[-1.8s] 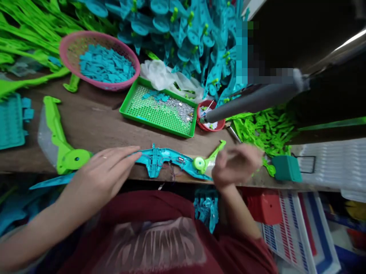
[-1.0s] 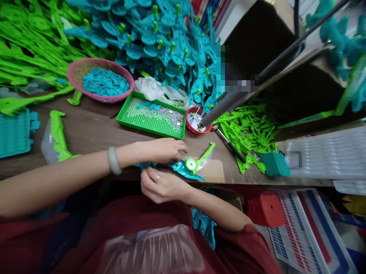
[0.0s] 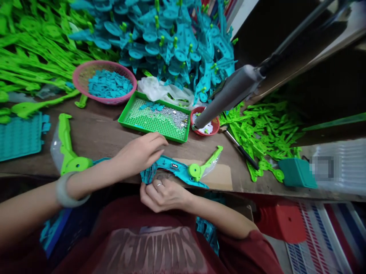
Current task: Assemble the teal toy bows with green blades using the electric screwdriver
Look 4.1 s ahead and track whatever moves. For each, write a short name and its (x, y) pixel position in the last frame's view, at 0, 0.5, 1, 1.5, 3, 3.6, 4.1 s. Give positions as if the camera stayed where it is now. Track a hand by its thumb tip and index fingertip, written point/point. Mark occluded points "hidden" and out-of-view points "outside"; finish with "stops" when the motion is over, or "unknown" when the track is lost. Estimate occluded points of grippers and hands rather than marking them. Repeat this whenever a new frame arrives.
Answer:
left hand: (161, 149)/(166, 147) (146, 175)/(155, 167) (151, 167)/(155, 165) (152, 169)/(154, 165) (150, 168)/(159, 166) (153, 169)/(161, 171) (156, 166)/(157, 169)
right hand: (148, 191)/(144, 185) (160, 182)/(152, 177) (163, 163)/(157, 164) (158, 158)/(159, 160) (169, 168)/(172, 167) (165, 187)/(165, 173) (187, 161)/(184, 162)

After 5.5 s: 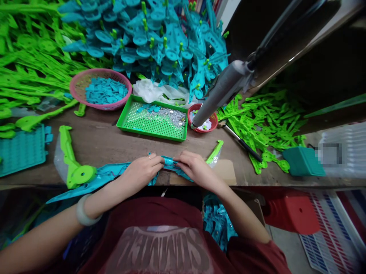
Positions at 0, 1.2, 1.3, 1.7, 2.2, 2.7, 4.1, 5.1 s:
left hand: (159, 168)/(163, 170) (161, 170)/(165, 170) (161, 171)/(166, 170) (161, 171)/(167, 170) (162, 171)/(167, 170) (160, 171)/(170, 165) (164, 170)/(172, 165) (167, 171)/(173, 168)
right hand: (177, 164)/(173, 165) (189, 161)/(189, 165) (188, 161)/(187, 165) (185, 169)/(187, 170) (181, 164)/(181, 166) (177, 156)/(179, 158) (176, 166)/(178, 165) (180, 163)/(180, 164)

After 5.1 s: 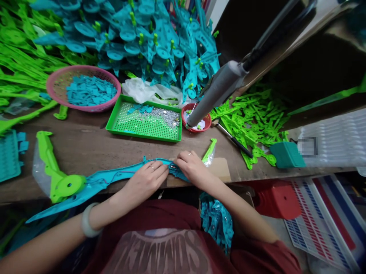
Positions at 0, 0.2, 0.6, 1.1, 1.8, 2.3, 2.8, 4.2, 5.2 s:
left hand: (163, 174)/(169, 170) (163, 173)/(169, 171) (163, 173)/(170, 171) (165, 174)/(169, 173) (163, 173)/(169, 171) (163, 174)/(170, 171) (162, 176)/(170, 170) (138, 181)/(150, 172) (151, 179)/(161, 173)
right hand: (176, 164)/(176, 165) (179, 168)/(180, 168) (182, 171)/(179, 171) (183, 171)/(179, 172) (184, 171)/(178, 173) (184, 171)/(179, 173) (179, 181)/(179, 170) (189, 180)/(189, 176) (189, 165)/(181, 166)

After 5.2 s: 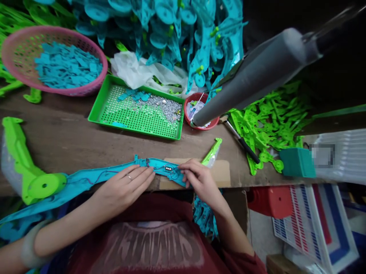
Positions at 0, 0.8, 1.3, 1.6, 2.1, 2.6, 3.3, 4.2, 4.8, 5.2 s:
left hand: (141, 184)/(154, 175) (146, 183)/(156, 175) (147, 180)/(158, 175) (147, 180)/(157, 174) (147, 179)/(156, 175) (149, 178)/(156, 174) (149, 177)/(157, 173) (144, 182)/(157, 175) (151, 181)/(158, 174) (153, 180)/(159, 173)
right hand: (186, 170)/(176, 170) (183, 161)/(176, 163) (179, 172)/(175, 171) (179, 176)/(177, 176) (177, 173)/(174, 174) (177, 171)/(175, 173) (175, 172)/(174, 175) (174, 173)/(175, 171) (180, 181)/(174, 177) (181, 182)/(175, 176)

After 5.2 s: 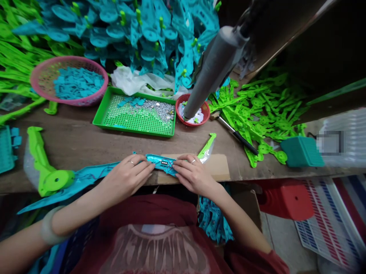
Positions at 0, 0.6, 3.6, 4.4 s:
teal bow cover shell: hidden hidden (36, 19) (169, 146)
left hand: (149, 173)/(156, 167) (170, 170)/(170, 165) (134, 168)/(91, 140) (150, 182)/(156, 168)

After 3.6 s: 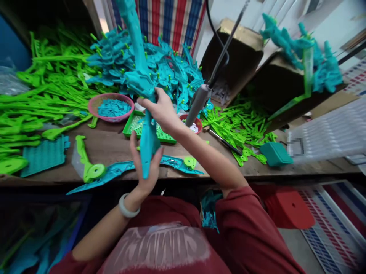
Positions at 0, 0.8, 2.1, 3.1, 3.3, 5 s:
teal bow cover shell: (141, 85) (176, 145) (154, 158) (155, 153) (153, 153) (124, 113)
left hand: (161, 148)/(140, 132) (162, 175)/(166, 165) (165, 170)/(166, 167) (79, 191)/(104, 183) (84, 187)/(96, 181) (167, 168)/(161, 174)

